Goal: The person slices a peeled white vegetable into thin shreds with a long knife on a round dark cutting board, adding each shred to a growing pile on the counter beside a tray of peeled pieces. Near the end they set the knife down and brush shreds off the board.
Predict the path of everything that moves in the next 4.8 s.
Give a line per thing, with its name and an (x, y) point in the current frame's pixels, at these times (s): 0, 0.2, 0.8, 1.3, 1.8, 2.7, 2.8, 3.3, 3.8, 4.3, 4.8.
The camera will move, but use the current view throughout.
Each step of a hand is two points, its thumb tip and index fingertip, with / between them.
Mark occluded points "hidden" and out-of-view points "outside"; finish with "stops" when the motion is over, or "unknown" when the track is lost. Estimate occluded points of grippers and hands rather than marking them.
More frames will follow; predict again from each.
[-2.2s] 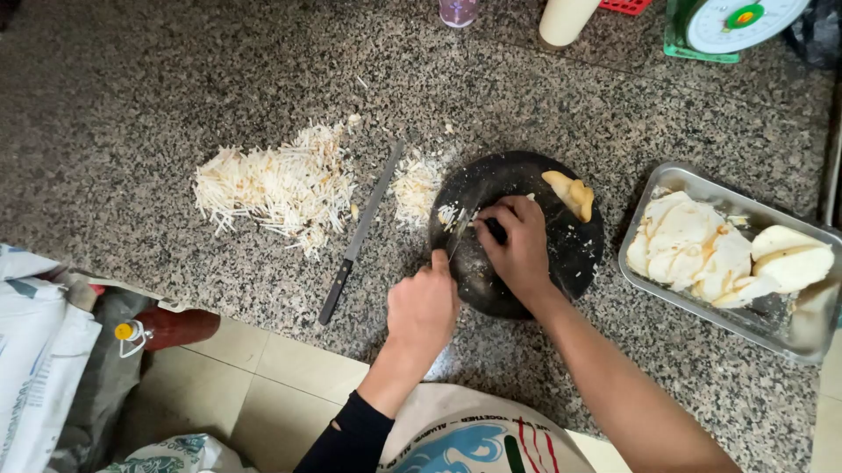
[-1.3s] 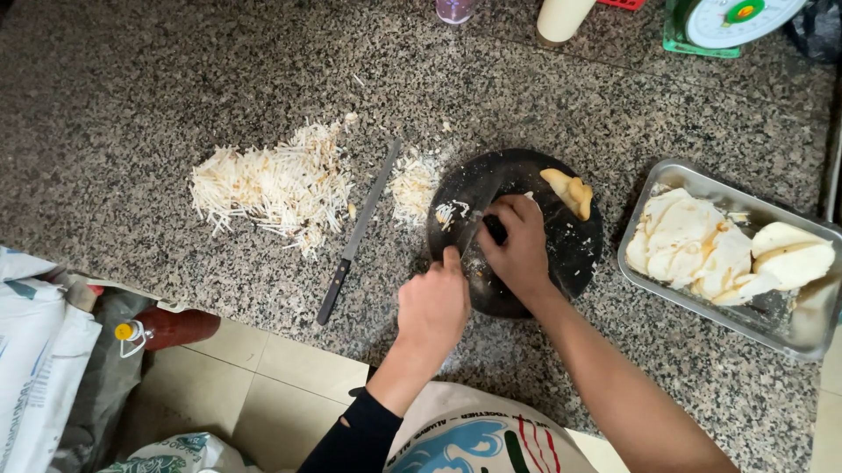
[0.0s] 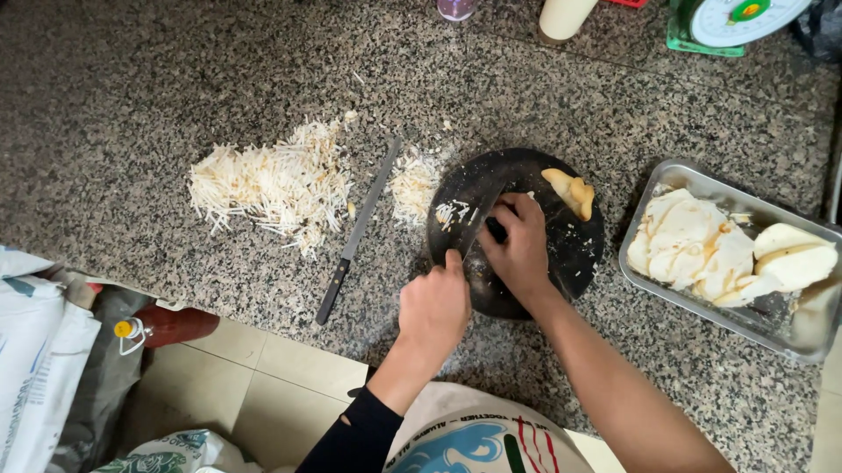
cleaver with black handle: (467, 236) (474, 223) (466, 237) (466, 236) (470, 232) (472, 230) (473, 230) (462, 235) (406, 220) (401, 223) (415, 232)
small white vegetable slice: (530, 196) (530, 196) (530, 196) (530, 196) (530, 196) (530, 196) (530, 196) (530, 196) (530, 196) (504, 212) (505, 248)
small bunch of white shreds: (451, 213) (451, 213) (451, 213) (451, 213) (451, 213) (451, 213) (451, 213) (455, 211) (404, 195) hidden hidden
left hand: (453, 281)/(448, 263) (463, 268)/(457, 255) (452, 281)/(449, 269) (455, 278)/(448, 264) (462, 277)/(454, 264) (461, 281)/(454, 263) (463, 277)/(454, 261) (454, 272)/(445, 264) (403, 256)/(394, 244) (394, 268)/(390, 254) (409, 268)/(402, 254)
right hand: (477, 226)/(487, 213) (477, 229)/(487, 214) (479, 229)/(488, 212) (481, 229)/(488, 216) (479, 230)/(488, 215) (481, 227)/(491, 218) (480, 229)/(491, 218) (503, 225)/(501, 213) (516, 226)/(537, 199) (513, 213)/(518, 196) (502, 209)/(504, 203)

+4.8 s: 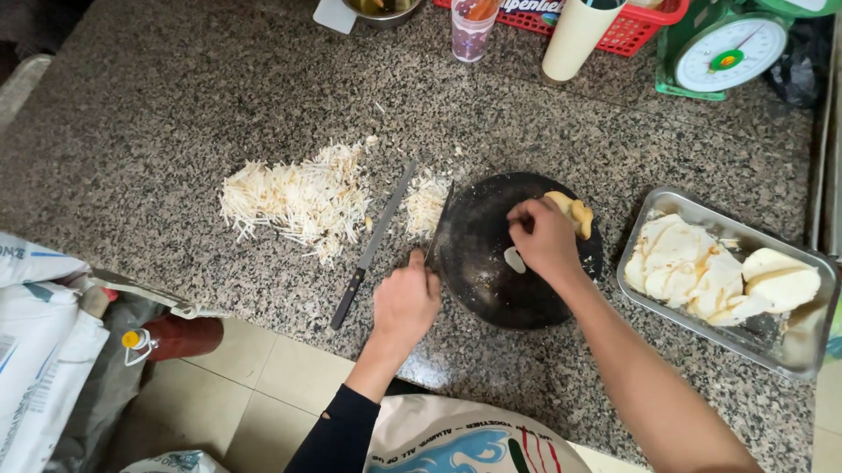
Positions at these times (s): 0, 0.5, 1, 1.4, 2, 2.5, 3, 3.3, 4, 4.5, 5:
cleaver with black handle: (433, 240) (465, 246) (449, 241) (449, 243) (469, 241) (471, 243) (467, 245) (472, 244) (477, 238) (468, 245) (478, 237)
small white vegetable slice: (514, 260) (514, 255) (504, 231) (486, 236) stops
left hand: (426, 273)/(419, 261) (458, 273)/(452, 267) (444, 270)/(437, 265) (445, 274)/(437, 266) (457, 280)/(450, 272) (458, 283)/(452, 275) (455, 283)/(448, 271) (458, 286)/(452, 275) (462, 276)/(457, 267) (456, 283)/(449, 272) (463, 279)/(457, 269)
right hand: (512, 224)/(514, 219) (510, 264)/(516, 237) (498, 235)/(503, 225) (491, 243)/(500, 228) (478, 240)/(484, 224) stops

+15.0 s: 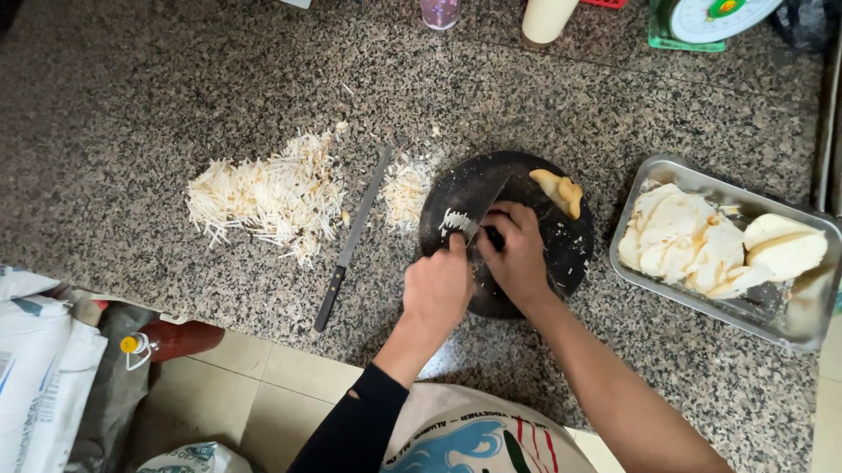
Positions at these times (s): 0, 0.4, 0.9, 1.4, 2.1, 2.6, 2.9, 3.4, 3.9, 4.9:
cleaver with black handle: (474, 222) (469, 236) (475, 220) (474, 229) (473, 236) (478, 228) (473, 227) (421, 242) (423, 247) (455, 239)
yellowish vegetable piece: (558, 192) (558, 192) (558, 192) (558, 192) (558, 192) (558, 192) (558, 192) (560, 195) (488, 225) (486, 224)
small bunch of white shreds: (455, 221) (455, 221) (455, 221) (455, 221) (455, 221) (455, 221) (458, 224) (423, 219) hidden hidden
left hand: (460, 271)/(452, 252) (456, 281)/(448, 269) (464, 275)/(454, 249) (461, 274)/(454, 262) (461, 281)/(452, 268) (467, 271)/(459, 258) (464, 266)/(453, 254) (417, 286)/(417, 275) (417, 284)/(413, 271) (438, 284)/(432, 272)
right hand: (479, 234)/(485, 221) (479, 237)/(484, 220) (480, 235)/(486, 223) (478, 236)/(487, 222) (483, 235)/(491, 223) (481, 235)/(488, 221) (491, 233)/(493, 219) (549, 208)/(580, 182) (482, 236)/(482, 217) (471, 229)/(475, 209)

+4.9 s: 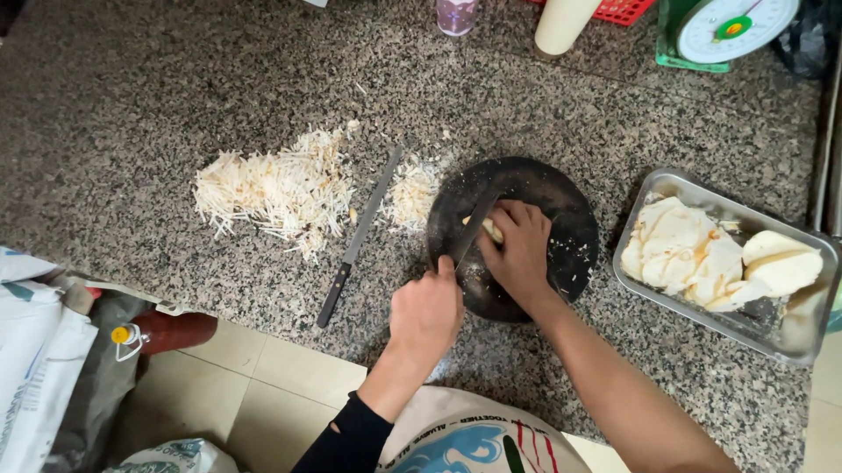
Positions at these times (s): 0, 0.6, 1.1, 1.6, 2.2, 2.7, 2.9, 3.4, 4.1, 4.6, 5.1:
cleaver with black handle: (464, 242) (491, 209) (482, 232) (494, 212) (482, 226) (484, 228) (473, 230) (277, 240) (150, 271) outside outside
long thin knife with black handle: (359, 238) (359, 238) (359, 238) (359, 238) (359, 238) (359, 238) (359, 238) (359, 238) (359, 238) (359, 238) (377, 231)
yellowish vegetable piece: (493, 230) (495, 228) (496, 229) (497, 229) (495, 228) (501, 228) (499, 228) (501, 249) (541, 360) (541, 360) (497, 275)
left hand: (447, 285)/(441, 273) (462, 260)/(456, 248) (454, 283)/(445, 272) (467, 266)/(458, 250) (457, 270)/(449, 262) (458, 277)/(453, 266) (451, 273)/(442, 254) (347, 258)/(331, 227) (277, 253)/(260, 218) (344, 281)/(331, 249) (361, 294)/(339, 253)
right hand: (480, 233)/(484, 214) (480, 231)/(484, 214) (484, 231)/(489, 214) (484, 231)/(488, 213) (482, 233)/(489, 217) (489, 231)/(496, 211) (483, 228)/(491, 213) (488, 243)/(509, 220) (391, 266)/(397, 248) (406, 247)/(411, 227) (495, 254)/(506, 236)

